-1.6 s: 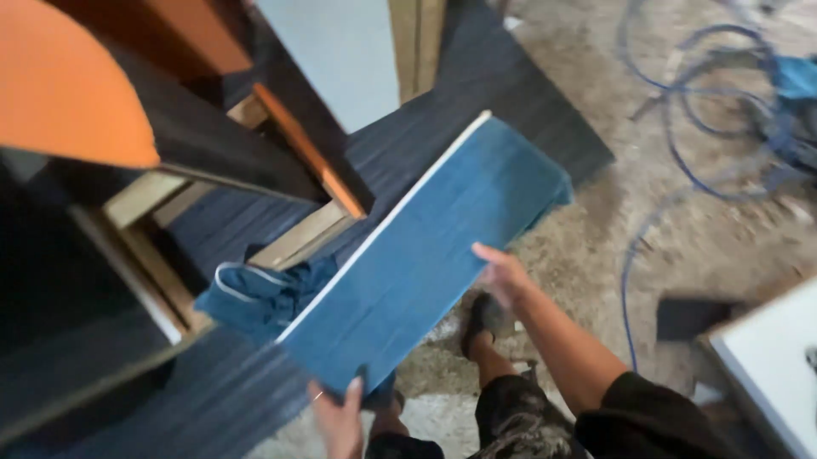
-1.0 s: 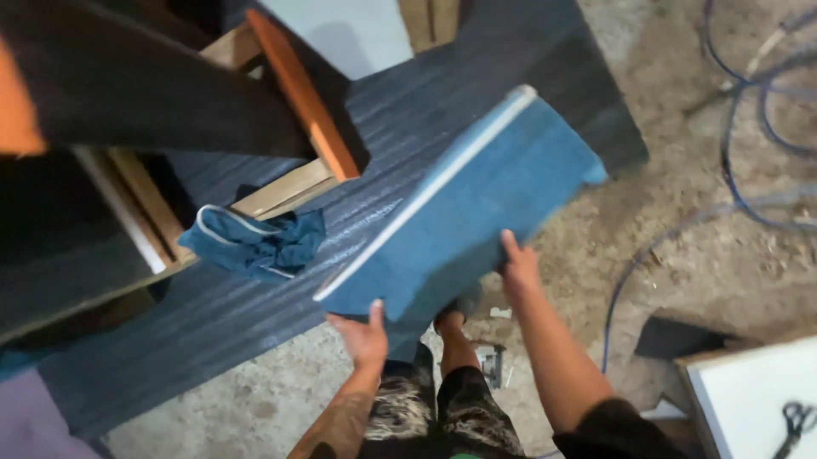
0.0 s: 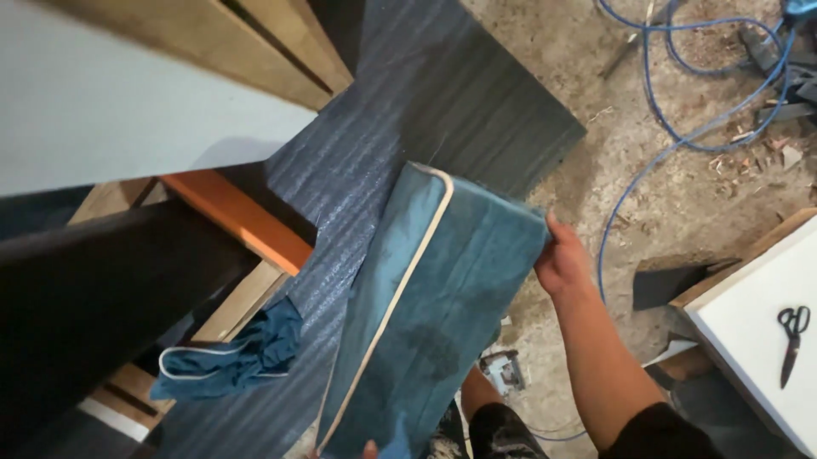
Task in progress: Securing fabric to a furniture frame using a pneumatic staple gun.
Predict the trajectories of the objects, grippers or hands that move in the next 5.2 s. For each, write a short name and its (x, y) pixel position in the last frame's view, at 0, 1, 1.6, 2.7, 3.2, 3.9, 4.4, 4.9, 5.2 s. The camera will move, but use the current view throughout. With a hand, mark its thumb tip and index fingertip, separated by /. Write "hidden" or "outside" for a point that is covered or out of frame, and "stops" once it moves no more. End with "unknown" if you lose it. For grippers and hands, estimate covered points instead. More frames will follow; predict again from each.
furniture frame with teal fabric cover: (424, 306) (495, 261) (494, 279) (479, 268) (478, 278) (437, 315) (350, 426) (364, 447) (403, 316)
right hand: (560, 212)/(539, 210) (576, 223)/(550, 212) (567, 226)/(552, 228) (546, 222)/(538, 220) (565, 227)/(601, 209) (514, 250)/(496, 244) (443, 340)/(454, 325) (463, 289)/(462, 283) (515, 244)/(518, 240)

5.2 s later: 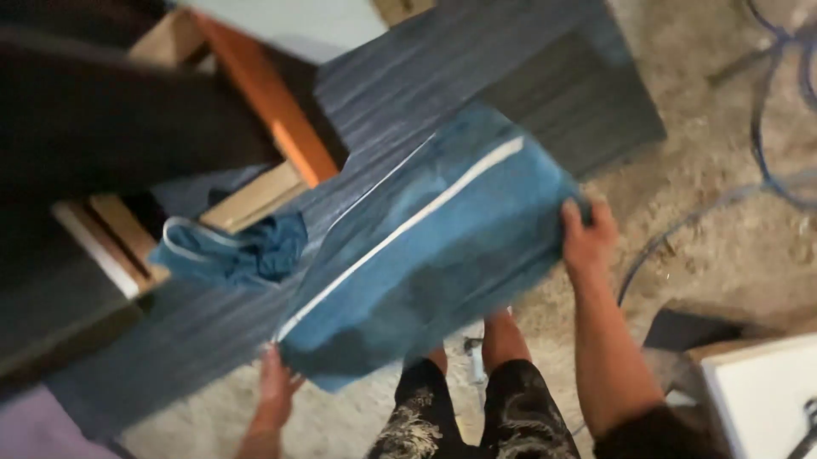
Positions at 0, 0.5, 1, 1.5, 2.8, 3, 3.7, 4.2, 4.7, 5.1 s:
furniture frame with teal fabric cover: (428, 249) (470, 203) (519, 195) (534, 190) (576, 176) (582, 181) (590, 171) (567, 180) (581, 171) (585, 169)
left hand: (266, 352)/(281, 346) (434, 177)/(430, 166) (514, 119)/(505, 125) (534, 99)/(506, 118) (579, 140)/(568, 134) (592, 171)/(587, 146) (605, 191)/(621, 173) (544, 160)/(547, 111) (585, 187)/(594, 154) (607, 189)/(607, 160)
right hand: (572, 203)/(576, 201) (558, 181)/(574, 166) (572, 215)/(567, 208) (600, 205)/(580, 195) (613, 234)/(596, 200) (607, 233)/(588, 200) (603, 197)/(596, 187) (614, 208)/(591, 185) (610, 197)/(600, 183) (585, 206)/(579, 196)

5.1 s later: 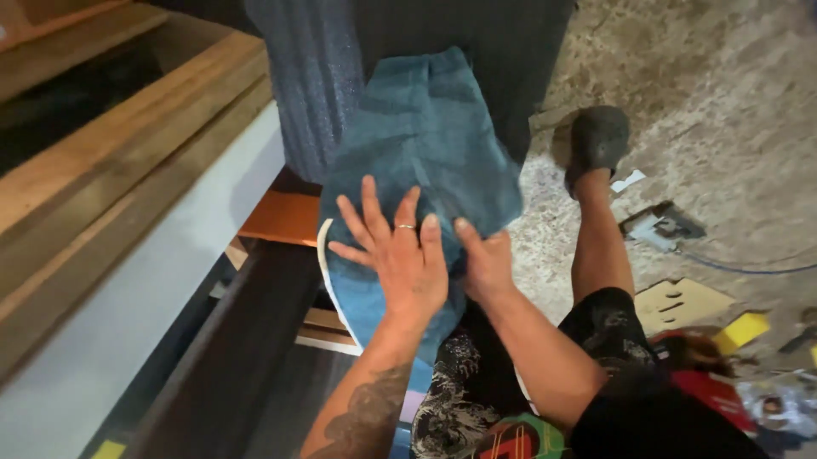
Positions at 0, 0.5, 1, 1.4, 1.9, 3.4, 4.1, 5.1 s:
furniture frame with teal fabric cover: (415, 204) (464, 196) (487, 181) (547, 163) (514, 170) (430, 227) (373, 320) (312, 275)
pneumatic staple gun: (663, 227) (663, 227) (699, 227) (640, 233) (525, 246) (567, 58) stops
left hand: (437, 220)/(418, 186) (429, 238)/(402, 208) (460, 220)/(450, 169) (497, 240)/(491, 194) (498, 250)/(478, 197) (473, 298)/(456, 292) (364, 411)/(352, 387) (247, 210)/(185, 173)
right hand: (458, 221)/(460, 198) (475, 245)/(466, 226) (641, 218)/(655, 207) (659, 154)/(660, 149) (541, 262)/(530, 242) (517, 109)/(507, 136) (378, 355)/(387, 317) (386, 187)/(398, 199)

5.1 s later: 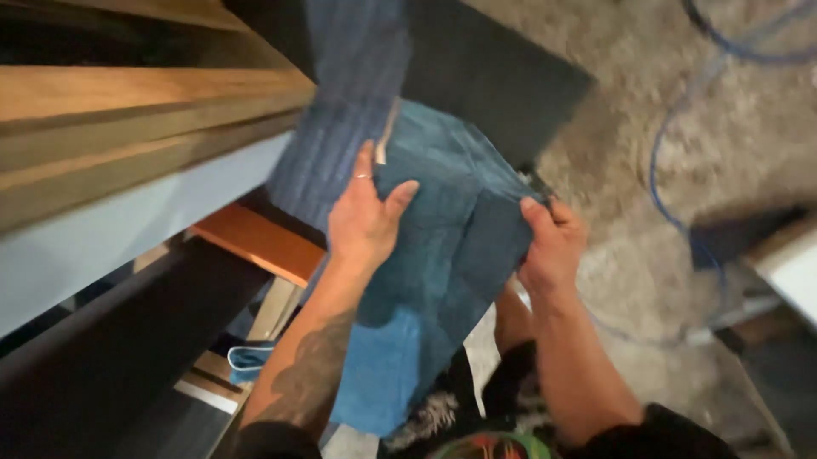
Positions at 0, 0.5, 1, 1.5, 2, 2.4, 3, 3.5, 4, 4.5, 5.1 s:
furniture frame with teal fabric cover: (428, 261) (449, 210) (476, 201) (464, 219) (485, 232) (474, 235) (520, 237) (565, 218) (521, 251) (512, 254) (510, 259)
pneumatic staple gun: (536, 184) (536, 184) (536, 184) (536, 184) (536, 184) (536, 184) (536, 184) (562, 221) (569, 273) (600, 277) (589, 243)
left hand: (411, 188)/(358, 145) (401, 173)/(384, 148) (413, 176)/(421, 140) (426, 191)/(427, 155) (519, 232)/(511, 188) (523, 233)/(511, 205) (523, 239)/(504, 218) (557, 228)/(553, 205) (529, 228)/(522, 203) (506, 243)/(515, 205) (518, 236)/(509, 203)
right hand: (515, 207)/(520, 219) (517, 210)/(514, 199) (572, 206)/(532, 172) (569, 216)/(527, 183) (562, 228)/(523, 200) (530, 218)/(514, 217) (505, 202)/(510, 202) (540, 241)/(553, 231) (551, 290)/(549, 253) (559, 287)/(554, 245) (544, 253)/(545, 211)

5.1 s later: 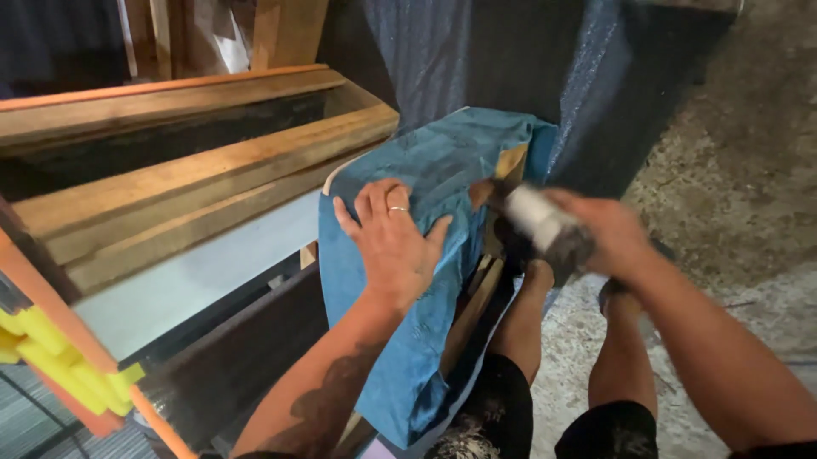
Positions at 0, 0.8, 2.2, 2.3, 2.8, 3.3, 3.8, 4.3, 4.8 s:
furniture frame with teal fabric cover: (428, 249) (314, 176) (387, 236) (384, 240) (406, 253) (388, 247) (399, 245) (387, 264) (398, 290)
pneumatic staple gun: (539, 223) (622, 174) stops
left hand: (445, 224)/(409, 190) (365, 154)/(357, 133) (406, 247)/(384, 203) (402, 247)/(381, 204) (373, 223)/(364, 179) (345, 223)/(320, 179) (353, 210)/(331, 175) (440, 312)/(399, 267) (400, 450)/(373, 413)
right hand: (549, 242)/(544, 190) (537, 210)/(525, 215) (483, 214)/(484, 196) (486, 202)/(474, 197) (511, 203)/(487, 181) (502, 216)/(482, 200) (493, 221)/(474, 209) (528, 211)/(537, 199) (386, 412)/(382, 375)

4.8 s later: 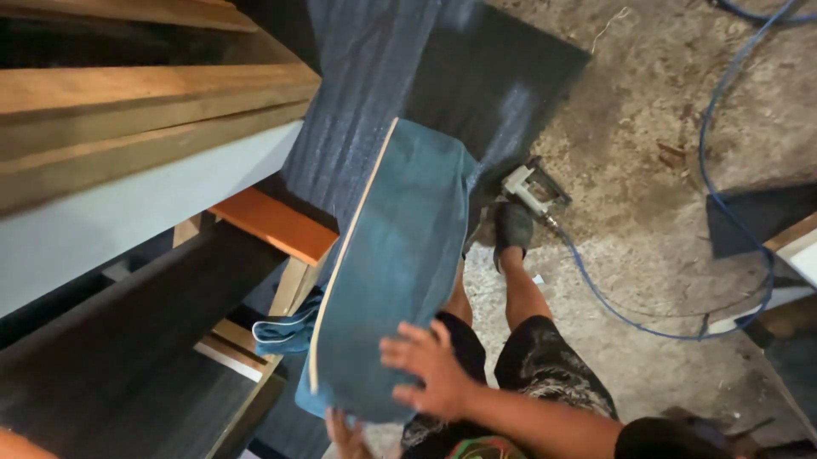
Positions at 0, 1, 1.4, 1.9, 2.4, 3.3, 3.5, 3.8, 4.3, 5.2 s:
furniture frame with teal fabric cover: (389, 274) (382, 312) (379, 244) (407, 219) (423, 206) (421, 218) (413, 213) (398, 214) (421, 219) (397, 222)
left hand: (385, 424)/(355, 394) (309, 426)/(311, 416) (337, 199)/(333, 197) (353, 184)/(351, 188) (376, 162)/(370, 184) (457, 232)/(454, 199) (464, 229)/(467, 203) (462, 233)/(465, 209) (409, 194)/(403, 158) (434, 249)/(447, 210)
right hand: (399, 391)/(387, 357) (412, 281)/(423, 259) (434, 246)/(446, 225) (471, 200)/(467, 195) (482, 208)/(481, 196) (487, 229)/(477, 224) (486, 241)/(471, 228) (447, 241)/(454, 225) (469, 225)/(462, 216) (492, 216)/(483, 225)

